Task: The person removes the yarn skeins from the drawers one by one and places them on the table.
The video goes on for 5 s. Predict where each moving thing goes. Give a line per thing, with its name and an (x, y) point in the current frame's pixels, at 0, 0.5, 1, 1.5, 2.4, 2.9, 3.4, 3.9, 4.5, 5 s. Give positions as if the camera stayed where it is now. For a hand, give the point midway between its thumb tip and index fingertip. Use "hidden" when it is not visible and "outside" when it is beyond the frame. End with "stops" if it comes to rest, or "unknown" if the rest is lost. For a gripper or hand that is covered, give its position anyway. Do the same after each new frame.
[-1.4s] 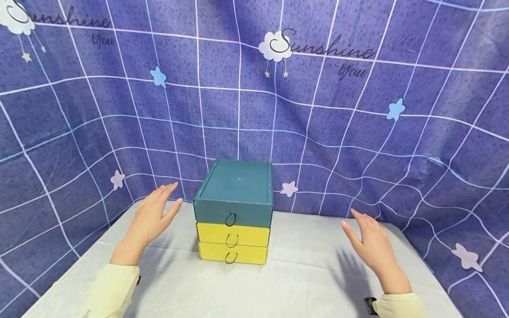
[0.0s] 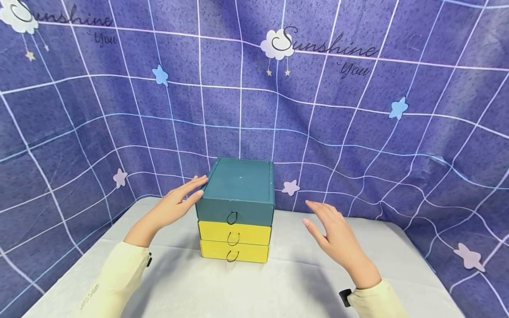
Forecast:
teal drawer: (235, 211) (235, 211) (235, 211) (235, 211) (233, 213) (230, 224) (225, 240) (222, 246) stops
right hand: (301, 212) (294, 214) (277, 215) (234, 223) (227, 229) (221, 246) (211, 266) (209, 276) (223, 245) (229, 245)

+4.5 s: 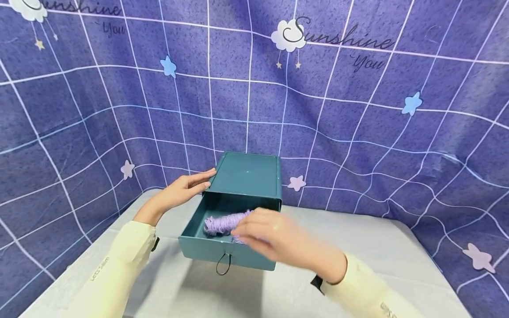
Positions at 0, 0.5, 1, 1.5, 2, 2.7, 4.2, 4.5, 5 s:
small purple yarn ball: (243, 238) (243, 238) (248, 237) (252, 226) (267, 202) (312, 191) (292, 235) (293, 236) (295, 241)
right hand: (231, 239) (236, 239) (235, 241) (235, 227) (252, 207) (298, 193) (282, 239) (282, 241) (284, 234)

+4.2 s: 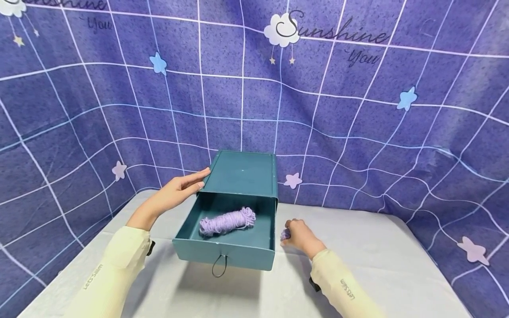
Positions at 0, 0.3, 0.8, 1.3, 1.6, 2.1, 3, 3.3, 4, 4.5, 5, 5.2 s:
long purple yarn skein: (227, 222) (227, 222) (227, 222) (227, 222) (227, 222) (227, 222) (227, 224) (229, 227) (229, 225) (236, 212) (266, 194) (281, 189)
right hand: (279, 237) (279, 239) (281, 232) (287, 205) (284, 193) (254, 194) (223, 225) (225, 229) (225, 225) (234, 213) (264, 197) (279, 193)

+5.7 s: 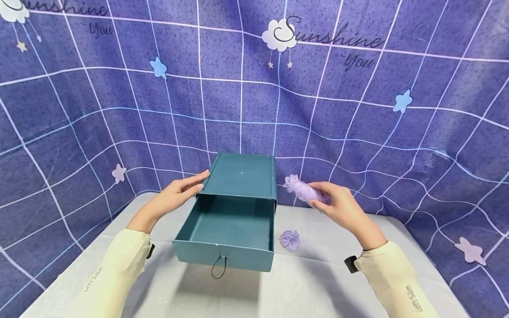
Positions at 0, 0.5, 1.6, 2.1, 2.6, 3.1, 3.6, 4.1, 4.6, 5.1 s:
teal drawer: (224, 245) (224, 245) (224, 245) (224, 245) (224, 245) (224, 245) (224, 245) (225, 245) (228, 237) (234, 217)
long purple yarn skein: (306, 192) (313, 214) (310, 239) stops
right hand: (304, 195) (310, 217) (305, 242) (303, 243) (302, 206) (251, 223) (201, 297) (209, 287) (213, 269) (223, 240)

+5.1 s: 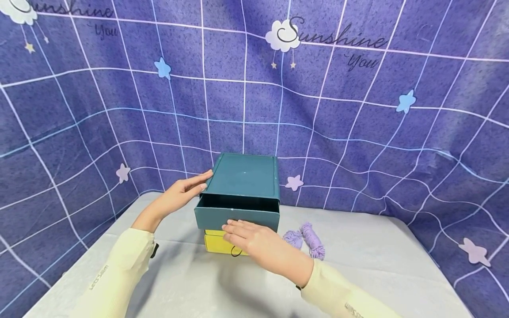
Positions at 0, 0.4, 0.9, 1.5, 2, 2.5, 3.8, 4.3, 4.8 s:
teal drawer: (237, 216) (239, 206) stops
yellow drawer: (240, 228) (240, 228) (240, 228) (240, 228) (239, 227) (237, 235) (230, 261) stops
right hand: (227, 239) (232, 223) (232, 225) (232, 241) (235, 239) (234, 249) (223, 287) (221, 285) (232, 254)

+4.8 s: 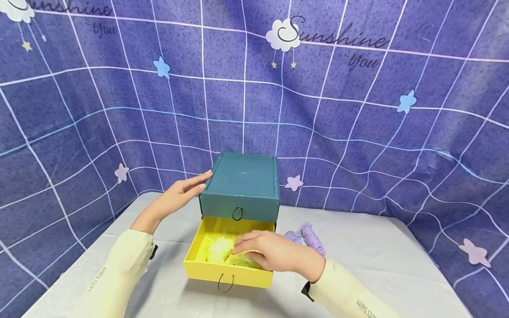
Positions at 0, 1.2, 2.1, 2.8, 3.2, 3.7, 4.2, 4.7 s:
yellow-green yarn ball: (243, 261) (250, 258) (265, 240) (309, 222) (326, 223) (331, 233) stops
right hand: (232, 255) (240, 261) (255, 241) (300, 220) (317, 221) (322, 230) stops

